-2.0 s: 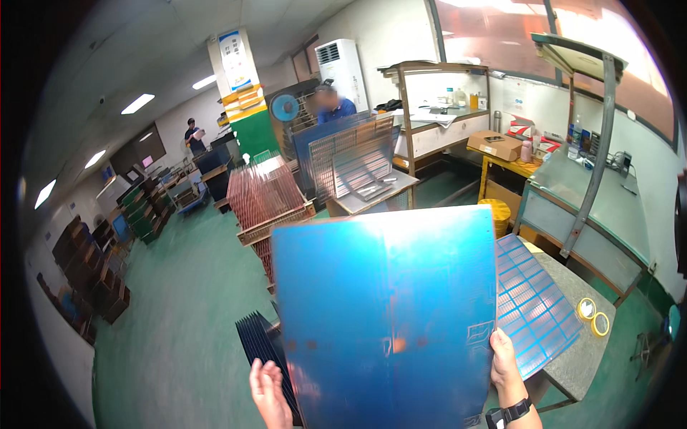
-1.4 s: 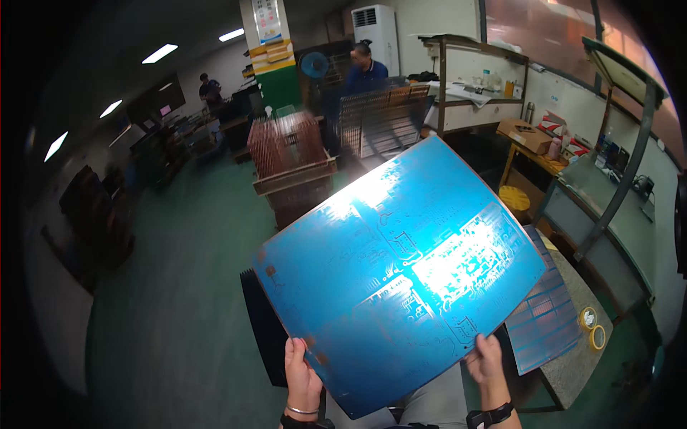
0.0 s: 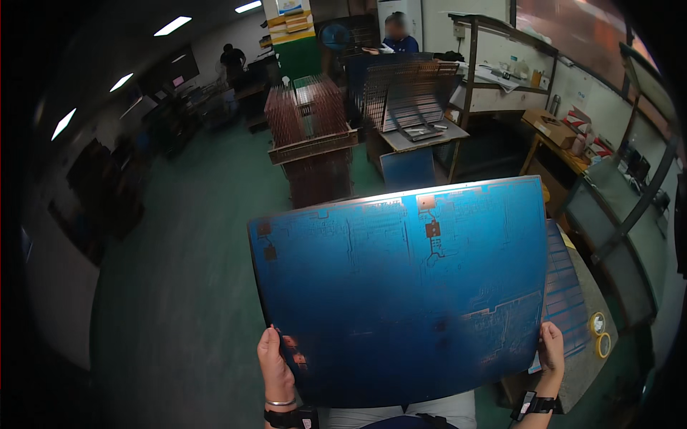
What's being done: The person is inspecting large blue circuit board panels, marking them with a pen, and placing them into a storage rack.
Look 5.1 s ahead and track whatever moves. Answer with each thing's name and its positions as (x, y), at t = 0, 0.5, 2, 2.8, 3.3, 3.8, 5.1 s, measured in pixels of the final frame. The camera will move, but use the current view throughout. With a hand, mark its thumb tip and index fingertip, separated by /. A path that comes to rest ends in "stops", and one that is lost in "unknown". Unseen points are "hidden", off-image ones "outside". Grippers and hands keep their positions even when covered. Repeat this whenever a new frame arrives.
large blue circuit board panel: (406, 300) (399, 329) (417, 332) (527, 318) (538, 349) (527, 351) (519, 348)
left hand: (269, 327)/(280, 332) (257, 333)/(268, 337) (290, 332)/(305, 322) (430, 383)/(439, 362) (449, 366)/(462, 359) (440, 352)/(452, 349) (391, 325)/(400, 335)
right hand: (544, 327)/(539, 331) (537, 323)/(537, 318) (549, 336)/(539, 340) (574, 418)/(576, 402) (554, 427)/(546, 424) (549, 425)/(541, 422) (548, 428)/(540, 420)

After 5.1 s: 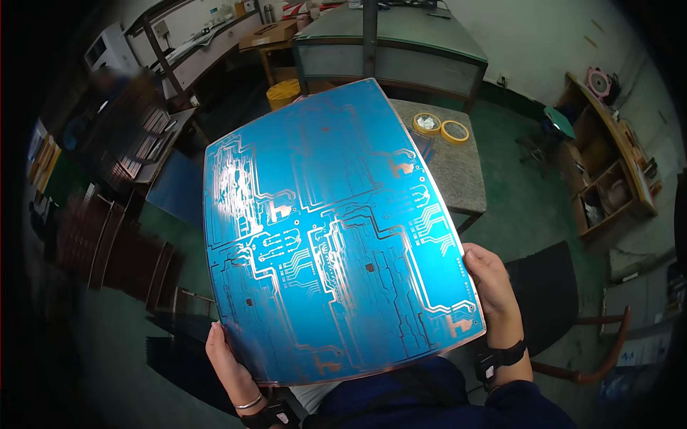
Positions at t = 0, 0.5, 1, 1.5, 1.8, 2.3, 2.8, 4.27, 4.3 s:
large blue circuit board panel: (322, 227) (317, 227) (324, 225) (297, 152) (326, 201) (306, 235) (287, 242) (293, 272) (293, 272)
left hand: (213, 322)/(230, 322) (209, 322)/(226, 319) (210, 321)/(226, 312) (267, 319)/(270, 289) (239, 317)/(240, 304) (215, 331)/(220, 325) (201, 344)/(205, 336) (189, 346)/(200, 341) (188, 346)/(200, 341)
right hand: (469, 251)/(449, 252) (458, 252)/(444, 252) (452, 256)/(434, 247) (409, 260)/(393, 239) (497, 216)/(482, 204) (487, 260)/(479, 233) (469, 282)/(461, 245) (456, 247)/(450, 245) (456, 247)/(449, 245)

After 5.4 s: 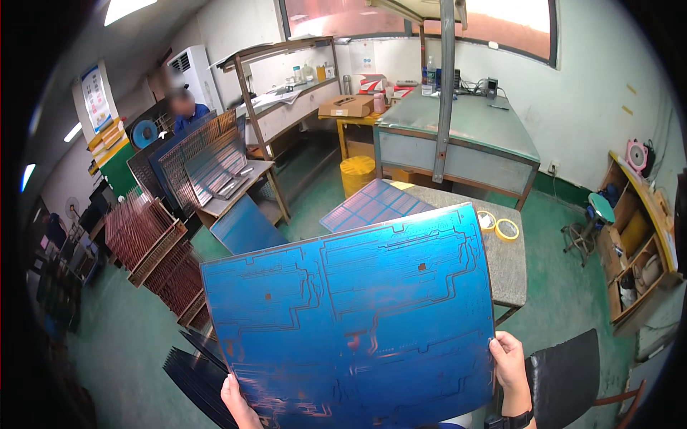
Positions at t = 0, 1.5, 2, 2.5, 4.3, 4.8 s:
large blue circuit board panel: (354, 338) (410, 343) (443, 335) (448, 321) (294, 312) (190, 331)
left hand: (230, 373)/(243, 372) (286, 350)/(278, 331) (312, 388)/(316, 370) (296, 396)/(329, 374) (233, 382)/(240, 374) (249, 402)/(236, 397)
right hand: (491, 340)/(485, 337) (514, 300)/(508, 294) (518, 309)/(508, 303) (506, 302)/(490, 297) (429, 327)/(417, 309) (260, 365)/(257, 354)

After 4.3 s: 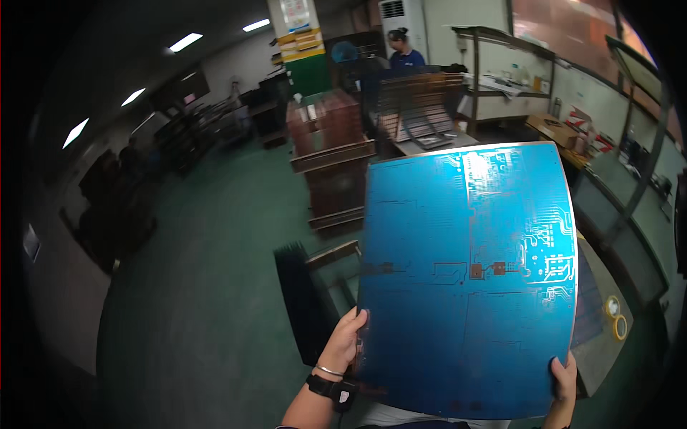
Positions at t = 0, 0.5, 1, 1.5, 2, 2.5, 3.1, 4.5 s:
large blue circuit board panel: (469, 284) (346, 244) (327, 279) (324, 286) (331, 288) (331, 288) hidden hidden
large blue circuit board panel: hidden hidden hidden hidden hidden (293, 289) (309, 280) (406, 284)
left hand: (358, 311)/(369, 307) (329, 330)/(321, 319) (331, 337)/(327, 324) (340, 332)/(335, 336) (339, 334)/(335, 337) (292, 324)/(290, 325) (227, 366)/(240, 357) (285, 349)/(300, 341)
right hand: (555, 357)/(549, 339) (404, 311)/(405, 300) (359, 312)/(358, 295) (335, 302)/(331, 283) (352, 333)/(346, 315) (408, 342)/(399, 328) (442, 306)/(424, 297) (502, 339)/(490, 323)

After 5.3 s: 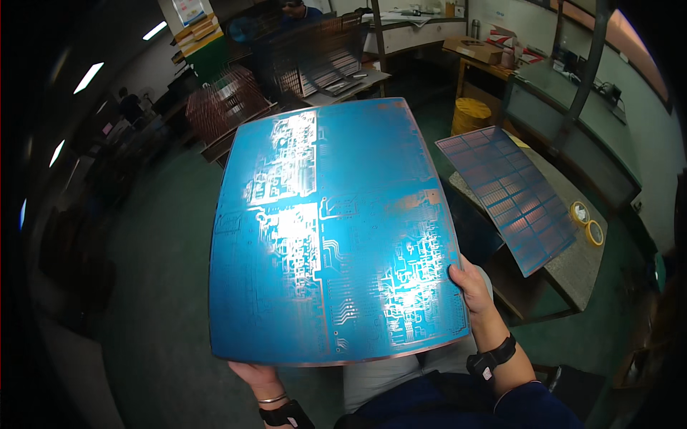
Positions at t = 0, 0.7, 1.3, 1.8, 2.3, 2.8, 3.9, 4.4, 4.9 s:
large blue circuit board panel: (327, 220) (370, 231) (369, 232) (367, 233) (382, 205) (392, 204) (396, 202) (393, 204) (392, 207)
left hand: (217, 340)/(234, 316) (302, 328)/(305, 302) (299, 328)/(298, 303) (297, 327)/(297, 301) (281, 318)/(300, 292) (294, 313)/(305, 287) (297, 321)/(306, 293) (297, 322)/(304, 294) (297, 319)/(301, 294)
right hand: (452, 268)/(434, 251) (512, 251)/(500, 239) (509, 258)/(500, 241) (506, 258)/(497, 242) (507, 247)/(497, 235) (510, 250)/(501, 239) (511, 255)/(501, 242) stops

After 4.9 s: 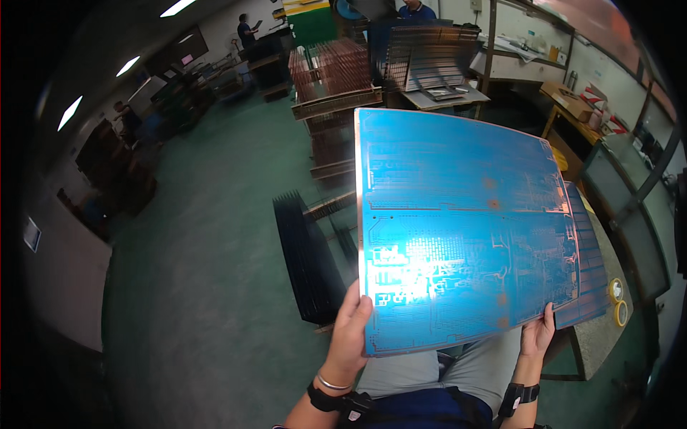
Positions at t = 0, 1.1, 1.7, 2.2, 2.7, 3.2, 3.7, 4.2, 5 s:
large blue circuit board panel: (478, 223) (446, 234) (444, 235) (446, 232) (470, 235) (468, 241) (476, 259) (479, 259) (456, 252)
left hand: (367, 298)/(374, 275) (293, 295)/(304, 292) (285, 296)/(295, 296) (284, 290)/(294, 296) (293, 281)/(302, 284) (291, 275)/(301, 281) (316, 276)/(331, 281) (320, 275)/(332, 286) (289, 275)/(306, 279)
right hand: (550, 305)/(547, 290) (577, 314)/(571, 297) (578, 320)/(569, 303) (579, 325)/(565, 316) (580, 340)/(567, 330) (572, 342)/(562, 341) (566, 334)/(554, 332) (570, 338)/(558, 333) (544, 354)/(535, 363)

